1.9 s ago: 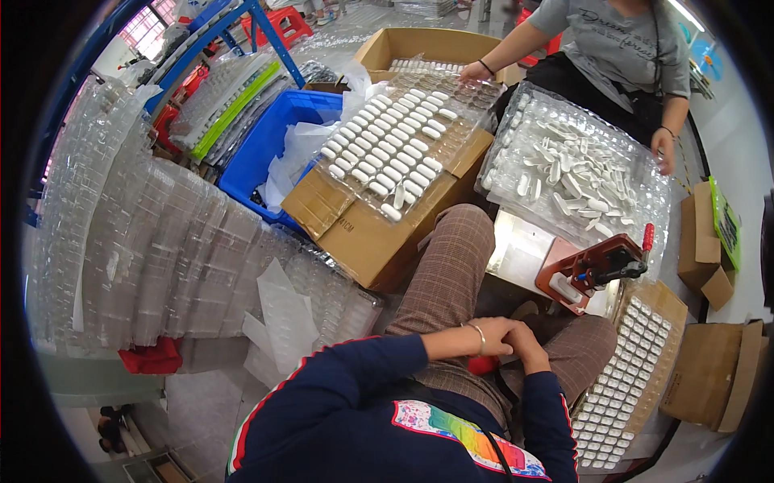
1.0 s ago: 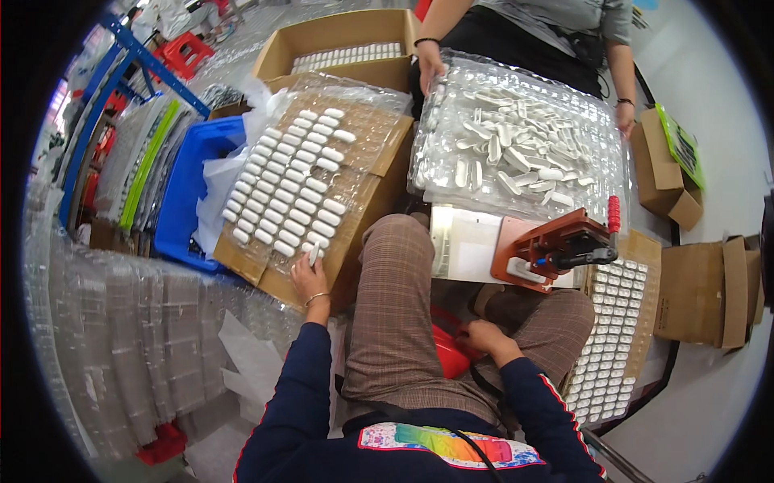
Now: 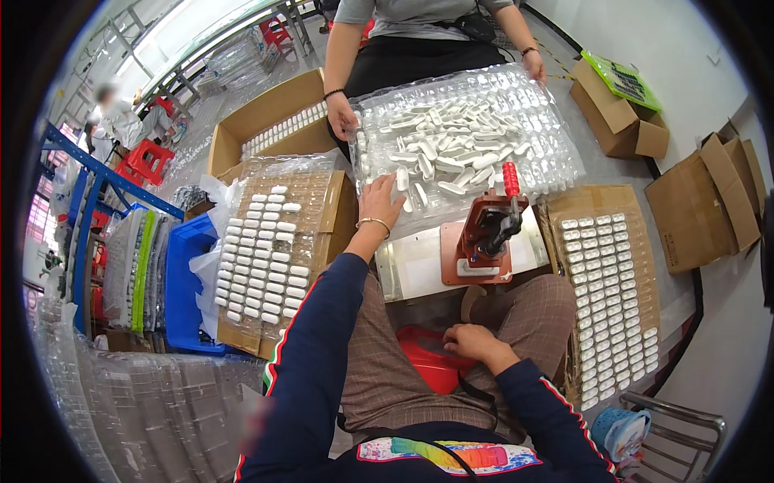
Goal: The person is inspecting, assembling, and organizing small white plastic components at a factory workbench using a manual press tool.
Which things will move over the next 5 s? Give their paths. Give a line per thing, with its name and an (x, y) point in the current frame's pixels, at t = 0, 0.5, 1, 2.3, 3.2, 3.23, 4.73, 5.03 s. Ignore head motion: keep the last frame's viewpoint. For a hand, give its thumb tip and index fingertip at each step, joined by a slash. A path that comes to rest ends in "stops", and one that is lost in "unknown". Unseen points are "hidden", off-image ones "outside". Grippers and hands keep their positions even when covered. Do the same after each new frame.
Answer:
red-handled manual press: (484, 238) (484, 238) (486, 231) (454, 237) (453, 253) (452, 252) (454, 272) (440, 266)
clear plastic tray of loose parts: (460, 142) (446, 132) (458, 161) stops
left hand: (400, 199)/(393, 176) (378, 228)/(350, 210) (460, 260)/(450, 223) (406, 268)/(368, 248) (401, 279)/(365, 258) (400, 280)/(364, 258) (402, 262)/(377, 245) (419, 288)/(419, 275)
right hand: (447, 348)/(447, 341) (485, 284)/(482, 278) (496, 253)/(501, 233) (530, 233)/(537, 241) (529, 255)/(540, 261) (528, 255)/(539, 261) (501, 205)/(504, 189) (476, 276)/(474, 258)

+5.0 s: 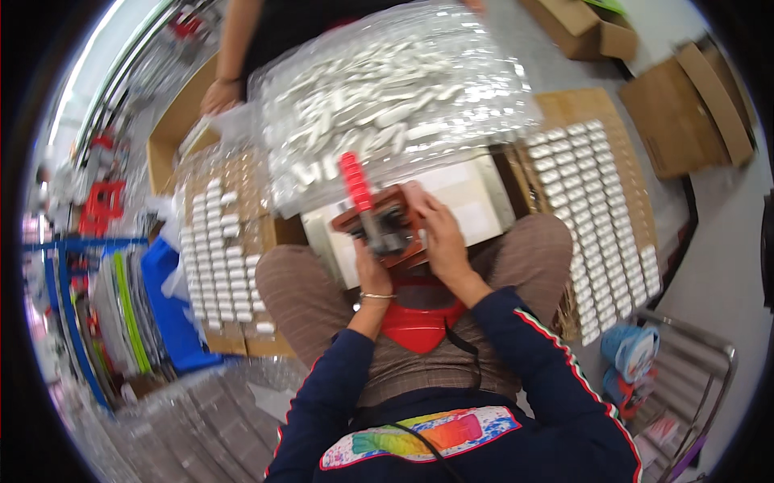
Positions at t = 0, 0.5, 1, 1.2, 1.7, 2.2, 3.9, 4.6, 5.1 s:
red-handled manual press: (383, 225) (385, 206) stops
clear plastic tray of loose parts: (387, 103) (387, 103) (374, 98) (371, 101) (368, 84) stops
white oval plastic insert: hidden hidden hidden hidden (438, 52) (456, 179) (435, 250) (434, 260) (438, 264)
white oval plastic shell: hidden hidden hidden hidden (344, 135) (336, 111) (426, 261) (431, 263) (436, 266)
left hand: (372, 249)/(369, 234) (365, 218)/(362, 202) (337, 195)/(339, 184) (338, 196)/(342, 186) (335, 156)/(332, 142) (341, 122)/(339, 112) (416, 258)/(419, 243) (432, 271)/(423, 250) (436, 276)/(430, 255)
right hand: (429, 225)/(421, 205) (432, 208)/(428, 193) (460, 80)/(455, 69) (445, 65)/(445, 56) (449, 56)/(453, 55) (470, 176)/(464, 167) (448, 249)/(444, 240) (450, 256)/(449, 249) (451, 257)/(454, 253)

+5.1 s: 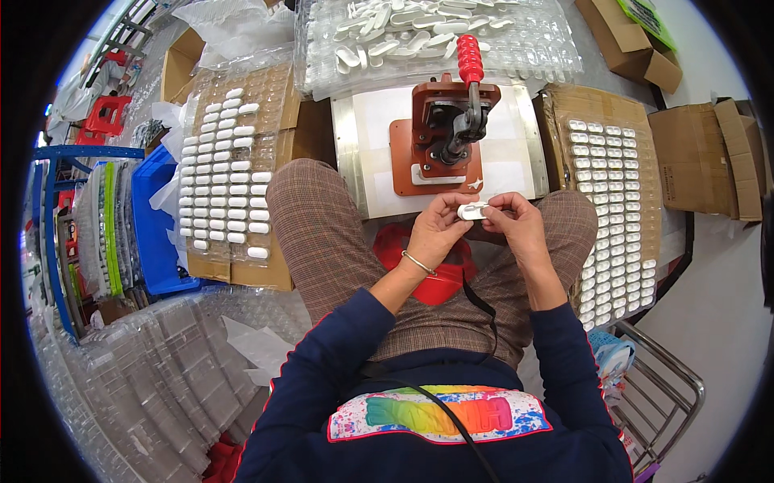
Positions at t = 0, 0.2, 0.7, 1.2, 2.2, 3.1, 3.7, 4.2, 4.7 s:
white oval plastic insert: (473, 211) (471, 211) (464, 208) (469, 219) (472, 211) (469, 204) (454, 207) (462, 206) (444, 211)
white oval plastic shell: (470, 213) (468, 211) (461, 208) (466, 220) (470, 211) (468, 203) (454, 207) (462, 206) (444, 211)
left hand: (470, 222)/(469, 200) (470, 223)/(469, 198) (465, 216)/(464, 196) (453, 205)/(470, 207) (467, 221)/(470, 197) (473, 214)/(473, 186) (471, 212)/(471, 182) (457, 191)/(465, 189) (441, 199)/(446, 197)
right hand: (487, 207)/(490, 205) (484, 210)/(489, 208) (483, 218)/(485, 212) (489, 226)/(491, 220) (482, 217)/(484, 206) (486, 207)/(490, 203) (473, 214)/(476, 208) (467, 207)/(471, 202) (456, 202)/(457, 199)

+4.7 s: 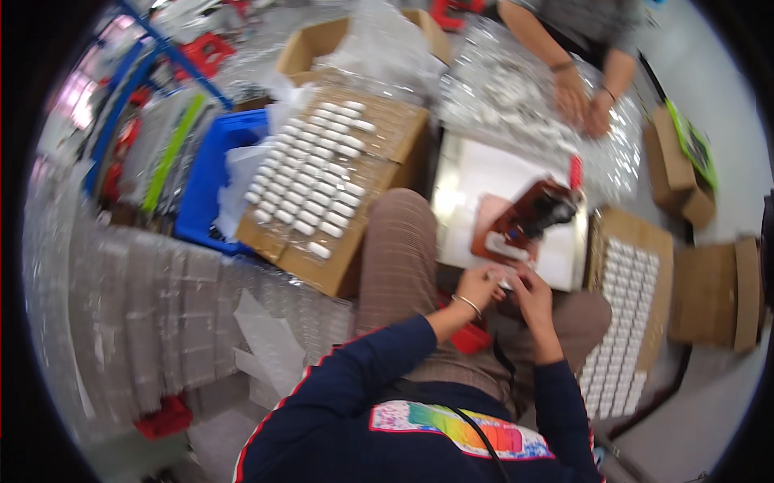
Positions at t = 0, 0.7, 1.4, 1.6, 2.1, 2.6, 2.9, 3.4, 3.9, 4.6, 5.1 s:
red-handled manual press: (522, 223) (522, 223) (522, 223) (522, 223) (529, 221) (537, 221) (542, 223) (533, 222) stops
white oval plastic insert: (502, 283) (510, 258) (513, 255) (513, 255) (513, 255) (513, 255) (513, 255) (513, 257) (532, 274) (601, 256) (638, 310)
white oval plastic shell: (502, 283) (510, 258) (513, 255) (513, 255) (513, 255) (513, 255) (513, 255) (513, 257) (532, 274) (601, 256) (638, 310)
left hand: (502, 273)/(505, 273) (500, 261)/(498, 245) (500, 259)/(500, 235) (497, 258)/(495, 235) (494, 259)/(493, 237) (495, 256)/(495, 235) (499, 259)/(499, 237) (496, 260)/(496, 237) (493, 259)/(495, 236) (483, 257)/(481, 236) (476, 258)/(477, 235)
right hand: (512, 279)/(513, 278) (521, 257)/(523, 259) (553, 240)/(550, 240) (593, 172)/(576, 167) (558, 250)/(550, 234) (524, 261)/(519, 248) (595, 133)/(579, 123) (518, 266)/(523, 262) (544, 284)/(545, 278) (604, 269)/(607, 267) (637, 308)/(636, 310)

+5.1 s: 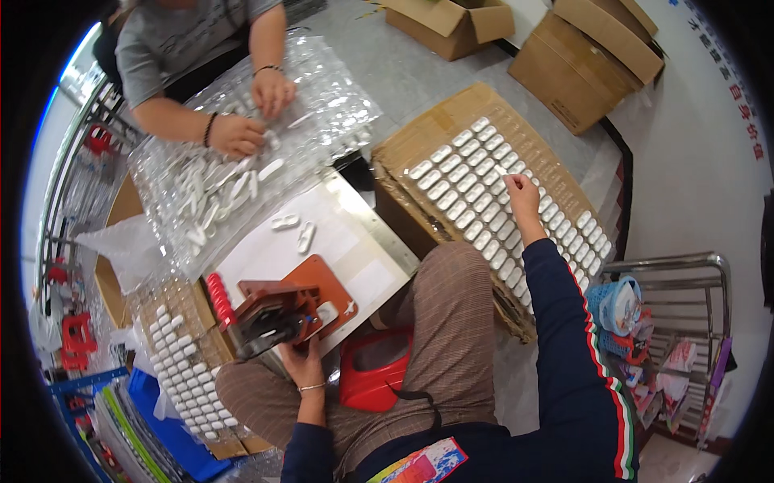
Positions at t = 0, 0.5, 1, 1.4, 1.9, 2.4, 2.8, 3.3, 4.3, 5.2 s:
red-handled manual press: (284, 312) (284, 312) (284, 312) (284, 312) (284, 312) (284, 312) (284, 312) (284, 312) (212, 410) (207, 438)
white oval plastic insert: (508, 180) (581, 231) (576, 218) hidden hidden hidden hidden hidden hidden hidden
white oval plastic shell: (508, 180) (581, 231) (576, 218) hidden hidden hidden hidden hidden hidden hidden
white oval plastic component: (306, 237) (306, 237) (306, 237) (306, 237) (308, 237) (343, 260) (326, 317) stops
left hand: (314, 338)/(294, 325) (305, 339)/(285, 328) (306, 340)/(285, 330) (318, 334)/(294, 321) (321, 333)/(302, 325) (323, 328)/(302, 315) stops
right hand: (505, 178)/(508, 179) (580, 232)/(582, 231) (574, 217)/(576, 216) (528, 188)/(528, 182) (323, 233)/(309, 229) (360, 258)/(351, 252) (345, 306)/(334, 302) (337, 310)/(334, 304) (175, 284)/(177, 284) (180, 325)/(167, 319)

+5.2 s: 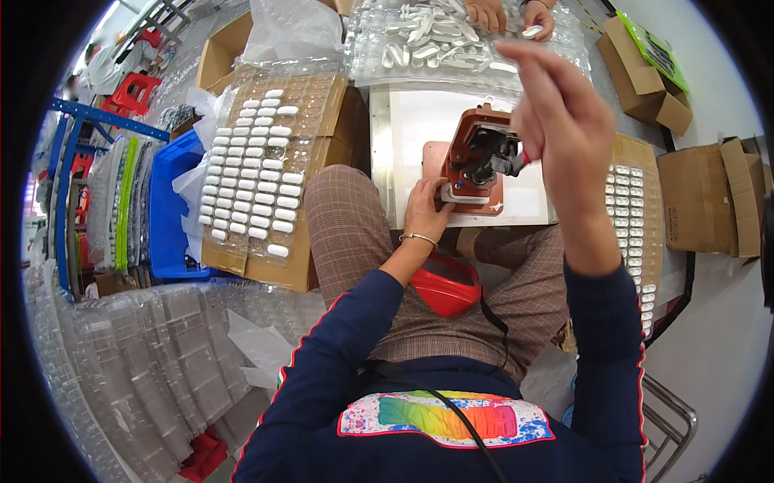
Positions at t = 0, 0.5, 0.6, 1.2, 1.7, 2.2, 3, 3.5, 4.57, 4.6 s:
white oval plastic component: (467, 198) (467, 198) (467, 198) (622, 230) (640, 302) (654, 282) hidden hidden hidden hidden
white oval plastic component: (500, 115) (500, 115) (500, 115) (500, 115) (500, 115) (500, 115) (500, 115) (500, 115) (484, 202) (477, 200)
left hand: (450, 206)/(444, 182) (453, 205)/(447, 182) (448, 206)/(442, 183) (430, 203)/(422, 183) (418, 204)/(412, 188) (407, 205)/(401, 187) (409, 200)/(403, 184) (438, 209)/(433, 188) (447, 205)/(444, 181) (447, 205)/(444, 181)
right hand: (529, 70)/(498, 54) (501, 190)/(501, 186) (482, 205)/(486, 200) (619, 242)/(620, 239) (641, 308)/(642, 307) (653, 286)/(654, 281) (568, 170)/(562, 163) (537, 155)/(535, 146) (505, 211)/(507, 204) (499, 210)/(501, 203)

